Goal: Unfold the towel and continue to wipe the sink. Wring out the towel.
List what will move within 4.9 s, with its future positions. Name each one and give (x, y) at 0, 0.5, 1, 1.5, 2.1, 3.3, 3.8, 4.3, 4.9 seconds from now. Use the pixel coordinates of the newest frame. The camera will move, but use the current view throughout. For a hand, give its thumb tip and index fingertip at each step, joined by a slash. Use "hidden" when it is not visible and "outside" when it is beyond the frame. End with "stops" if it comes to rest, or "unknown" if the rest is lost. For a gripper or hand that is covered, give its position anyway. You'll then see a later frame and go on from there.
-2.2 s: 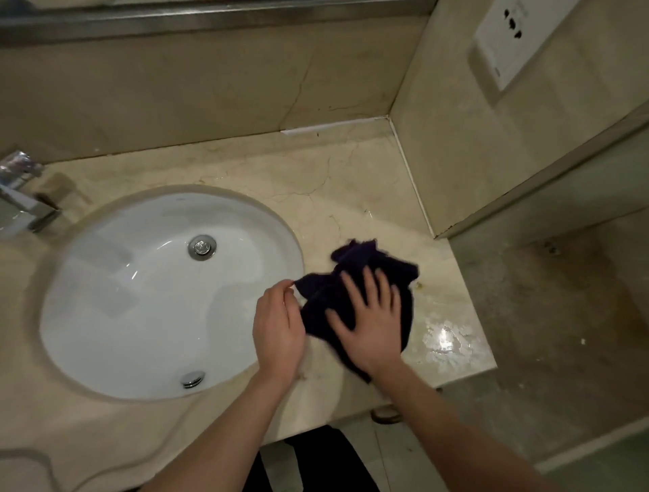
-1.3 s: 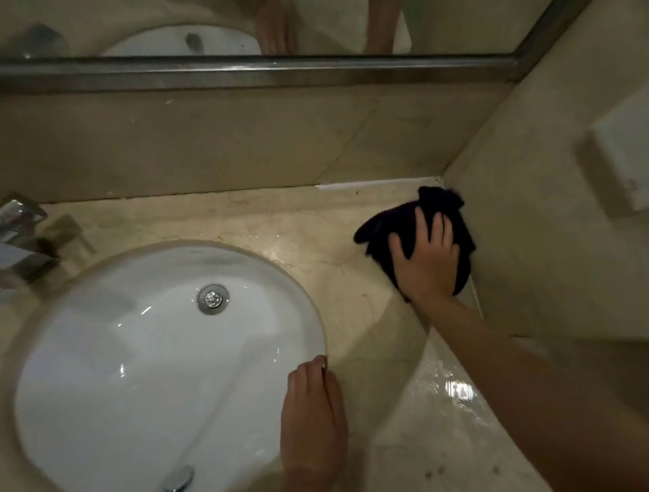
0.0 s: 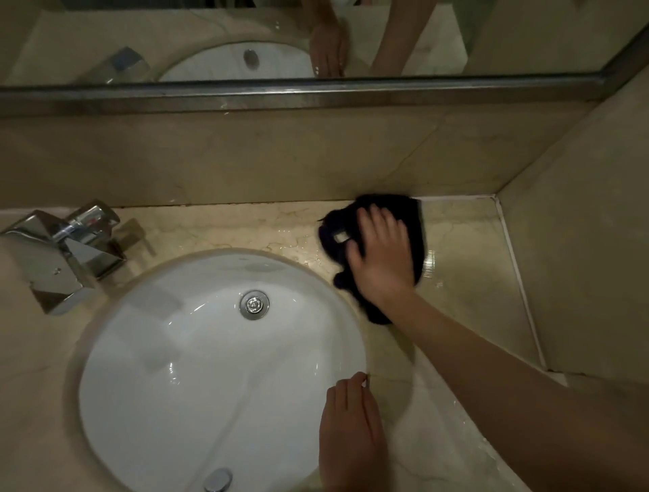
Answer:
dark purple towel: (373, 249) (462, 267) (411, 407) (371, 291) (217, 233) (124, 305) (60, 370) outside outside
left hand: (363, 392)/(370, 378) (361, 392)/(370, 380) (320, 438)/(335, 445) (145, 415)/(161, 393) (61, 387)/(59, 351) (61, 384)/(52, 346) (71, 393)/(35, 351) outside/(78, 488) outside
right hand: (350, 241)/(360, 212) (435, 263)/(451, 237) (383, 433)/(394, 388) (338, 288)/(362, 260) (185, 242)/(204, 216) (116, 283)/(135, 274) (38, 396)/(33, 391) outside outside

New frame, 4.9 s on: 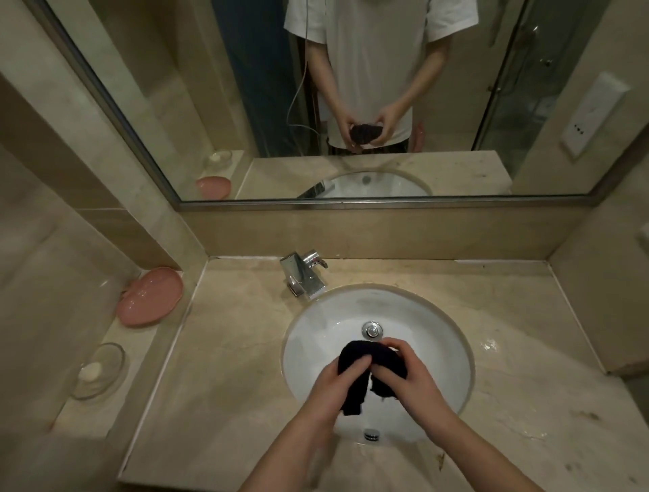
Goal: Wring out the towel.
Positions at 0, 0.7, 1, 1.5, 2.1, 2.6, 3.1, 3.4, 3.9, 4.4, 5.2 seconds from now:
dark purple towel: (369, 365) (364, 387) (369, 386) (359, 341) (384, 375) (374, 356) (368, 345) (360, 307) (380, 352) (365, 358) (348, 365)
left hand: (372, 359)/(372, 360) (397, 407)/(382, 400) (380, 389)/(374, 388) (376, 360)/(371, 354) (422, 417)/(400, 399) (379, 375)/(370, 374) (362, 345)/(358, 341) (376, 333)/(366, 329) (412, 376)/(387, 358) (382, 350)/(377, 352) (348, 385)/(344, 359)
right hand: (376, 365)/(374, 346) (378, 390)/(351, 354) (382, 354)/(380, 348) (384, 350)/(363, 305) (377, 326)/(379, 333) (384, 342)/(383, 343) (378, 341)/(375, 341) (392, 329)/(365, 289) (382, 305)/(385, 315) (410, 339)/(392, 326) (348, 362)/(348, 346)

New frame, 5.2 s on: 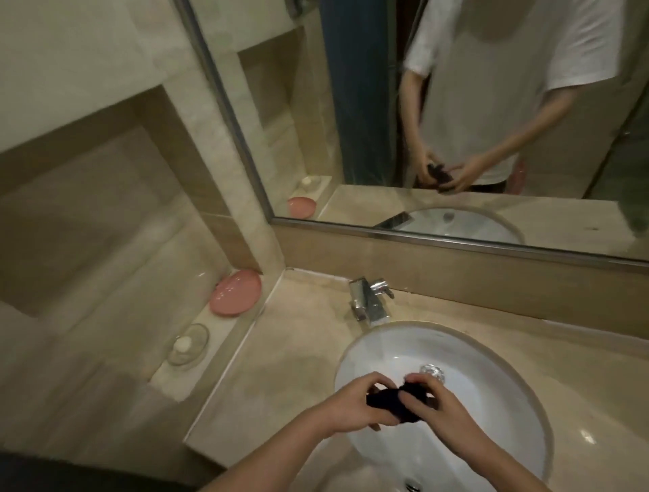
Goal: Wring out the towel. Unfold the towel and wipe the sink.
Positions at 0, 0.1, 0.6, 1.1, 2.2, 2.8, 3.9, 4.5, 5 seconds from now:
dark purple towel: (400, 402) (382, 407) (311, 397) (269, 369) (255, 385) (250, 400) (268, 376) (283, 387) (295, 366)
left hand: (396, 421)/(396, 394) (381, 415)/(379, 398) (290, 370)/(305, 371) (262, 389)/(270, 356) (244, 353)/(254, 334) (239, 402)/(243, 345) (228, 369)/(235, 361) (256, 356)/(250, 337) (244, 376)/(245, 359)
right hand: (400, 398)/(402, 382) (390, 404)/(394, 383) (340, 383)/(342, 389) (293, 330)/(298, 334) (300, 349)/(315, 339) (269, 407)/(280, 411) (303, 390)/(307, 383) (315, 372)/(328, 351) (271, 368)/(273, 343)

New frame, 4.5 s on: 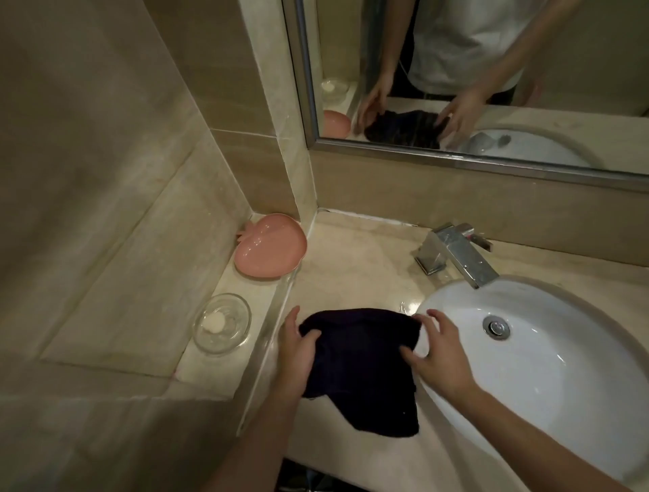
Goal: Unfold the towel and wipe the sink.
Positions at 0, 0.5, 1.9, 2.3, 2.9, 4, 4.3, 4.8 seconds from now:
dark purple towel: (361, 367) (360, 335) (390, 287) (368, 339) (366, 380) (365, 253) (356, 248) (326, 309)
left hand: (317, 330)/(302, 304) (302, 354)/(297, 331) (298, 359)/(293, 342) (297, 360)/(292, 343) (298, 358)/(291, 343) (297, 359)/(295, 341) (299, 358)/(297, 342) (296, 354)/(294, 345)
right hand: (402, 347)/(410, 319) (330, 339)/(325, 307) (360, 291)/(376, 266) (346, 343)/(351, 309) (327, 408)/(337, 364) (329, 243)/(341, 222) (327, 236)/(334, 217) (290, 303)/(298, 281)

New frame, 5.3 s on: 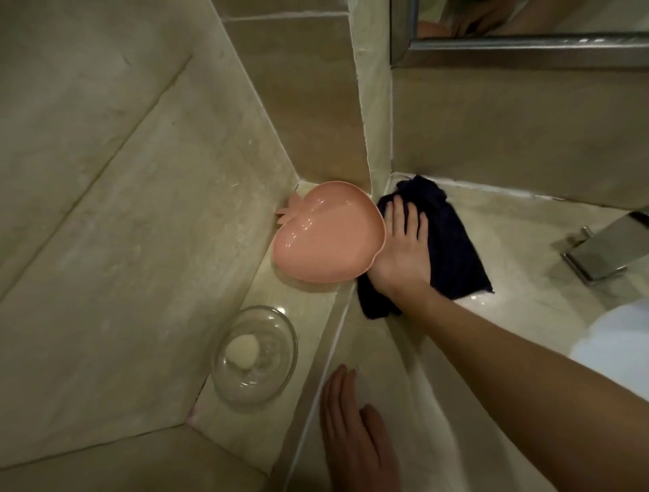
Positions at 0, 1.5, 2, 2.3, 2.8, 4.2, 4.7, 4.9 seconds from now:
dark purple towel: (424, 249) outside outside outside outside outside outside outside
left hand: (366, 406)/(358, 369) outside/(392, 460) outside/(414, 455) outside outside outside outside outside
right hand: (372, 241)/(393, 207) outside/(520, 481) outside/(419, 445) outside outside outside outside outside

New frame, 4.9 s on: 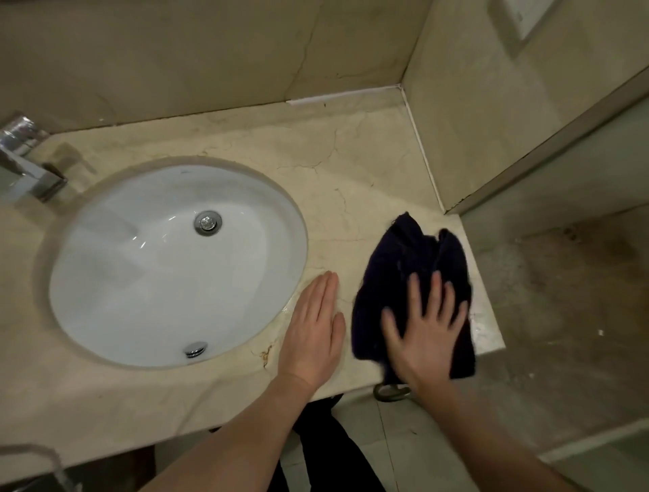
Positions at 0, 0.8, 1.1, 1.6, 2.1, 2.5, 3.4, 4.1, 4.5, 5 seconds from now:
dark purple towel: (414, 302) (435, 278) (416, 307) (444, 287) (377, 319) (369, 271) (366, 281) (377, 142) (383, 194) (390, 157)
left hand: (335, 310)/(329, 278) (330, 310)/(333, 278) (330, 310)/(336, 281) (327, 308)/(335, 281) (305, 285)/(296, 259) (308, 277)/(301, 261) (298, 265)/(305, 272) (303, 231)/(306, 230) stops
right hand: (389, 311)/(414, 279) (423, 273)/(439, 246) (393, 317)/(406, 287) (433, 282)/(451, 256) (333, 315)/(357, 276) (327, 266)/(343, 230) (325, 287)/(336, 246) (349, 125)/(369, 107) (357, 191)/(375, 168) (368, 140)/(388, 119)

